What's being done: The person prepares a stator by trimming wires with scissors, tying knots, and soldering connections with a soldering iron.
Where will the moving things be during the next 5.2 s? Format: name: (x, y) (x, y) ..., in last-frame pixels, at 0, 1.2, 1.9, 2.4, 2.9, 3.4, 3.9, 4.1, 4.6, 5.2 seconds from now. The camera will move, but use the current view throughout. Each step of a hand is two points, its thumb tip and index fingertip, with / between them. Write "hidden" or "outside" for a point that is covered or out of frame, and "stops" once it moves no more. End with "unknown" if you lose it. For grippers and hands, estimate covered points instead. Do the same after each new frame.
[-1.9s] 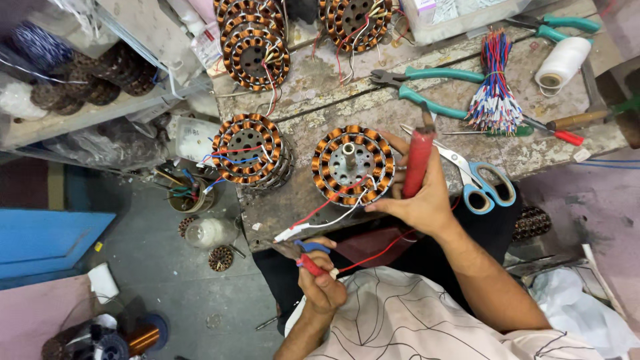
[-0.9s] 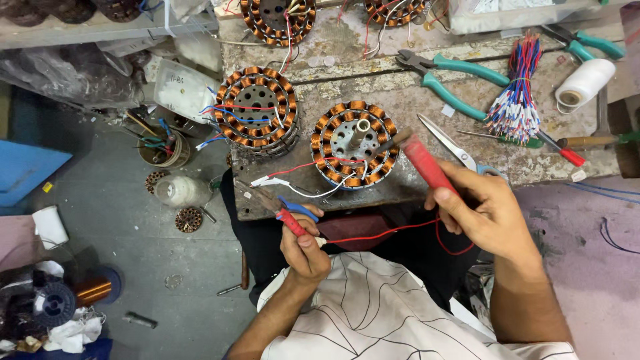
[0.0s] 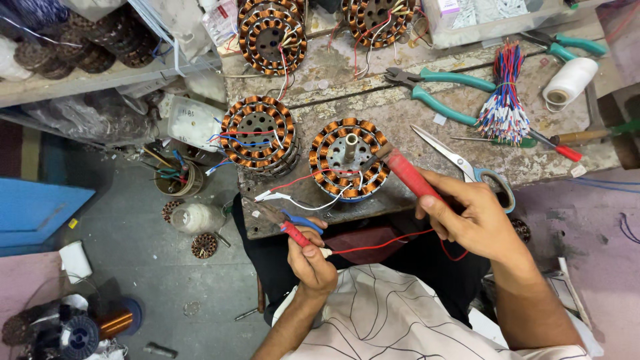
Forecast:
red-handled soldering tool: (408, 174) (408, 175) (413, 176) (411, 176) (414, 178) (414, 178) (411, 184) (411, 184) (412, 185) (503, 202)
right hand: (426, 199)/(413, 171) (428, 197)/(415, 169) (428, 199)/(416, 169) (425, 203)/(419, 171) (426, 205)/(422, 170) (427, 208)/(427, 172) (421, 213)/(424, 179) (421, 212)/(424, 179) (422, 214)/(425, 180) (475, 222)/(502, 184)

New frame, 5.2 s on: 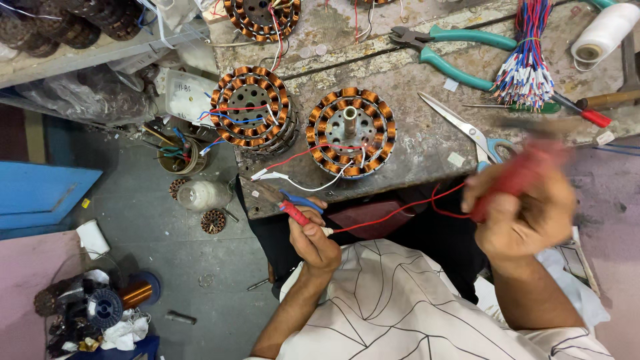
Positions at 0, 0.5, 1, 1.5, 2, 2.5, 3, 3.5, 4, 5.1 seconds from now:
red-handled soldering tool: (520, 172) (426, 193) (397, 174) (401, 174) (398, 175) (400, 173) (399, 173) (419, 196) (398, 175) (464, 217)
pliers with red and blue handles: (286, 204) (288, 191) (285, 170) stops
left hand: (310, 225)/(319, 217) (313, 211)/(318, 207) (308, 192)/(314, 189) (308, 187)/(313, 185) stops
right hand: (486, 195)/(520, 152) (420, 210)/(442, 178) (398, 193)/(412, 167) (402, 197)/(418, 168) (400, 196)/(416, 168) (401, 196)/(416, 166) (401, 196)/(417, 168) (407, 206)/(430, 181) (400, 197)/(415, 168) (434, 212)/(453, 200)

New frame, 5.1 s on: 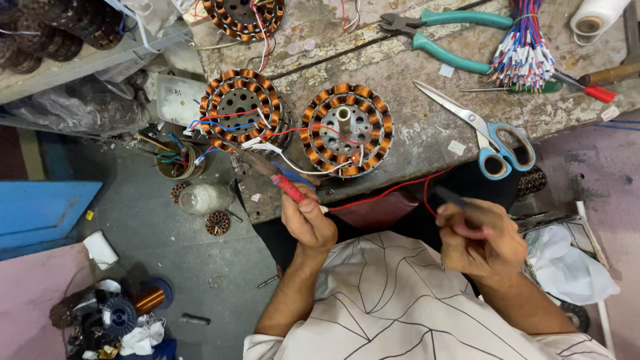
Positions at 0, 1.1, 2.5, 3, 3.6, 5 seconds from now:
red-handled soldering tool: (470, 220) (373, 214) (374, 213) (375, 212) (375, 212) (450, 215)
right hand: (439, 216)/(458, 203) (377, 219)/(387, 210) (383, 221)/(393, 212) (380, 218)/(390, 207) (379, 219)/(390, 207) (431, 222)/(457, 200)

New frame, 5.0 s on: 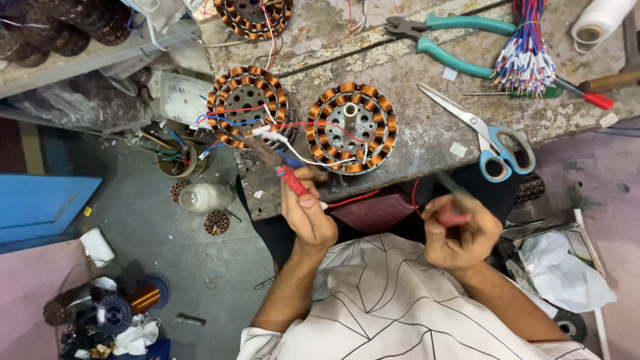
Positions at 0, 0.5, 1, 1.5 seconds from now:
red-handled soldering tool: (453, 211) (480, 227) (472, 228) (573, 228)
pliers with red and blue handles: (284, 169) (285, 230) (411, 204) (512, 179)
left hand: (307, 191)/(314, 181) (327, 238)/(331, 230) (422, 257)/(402, 237) (450, 227)/(400, 197)
right hand: (433, 218)/(460, 196) (419, 235)/(424, 228) (415, 253)/(417, 236) (508, 229)/(495, 213)

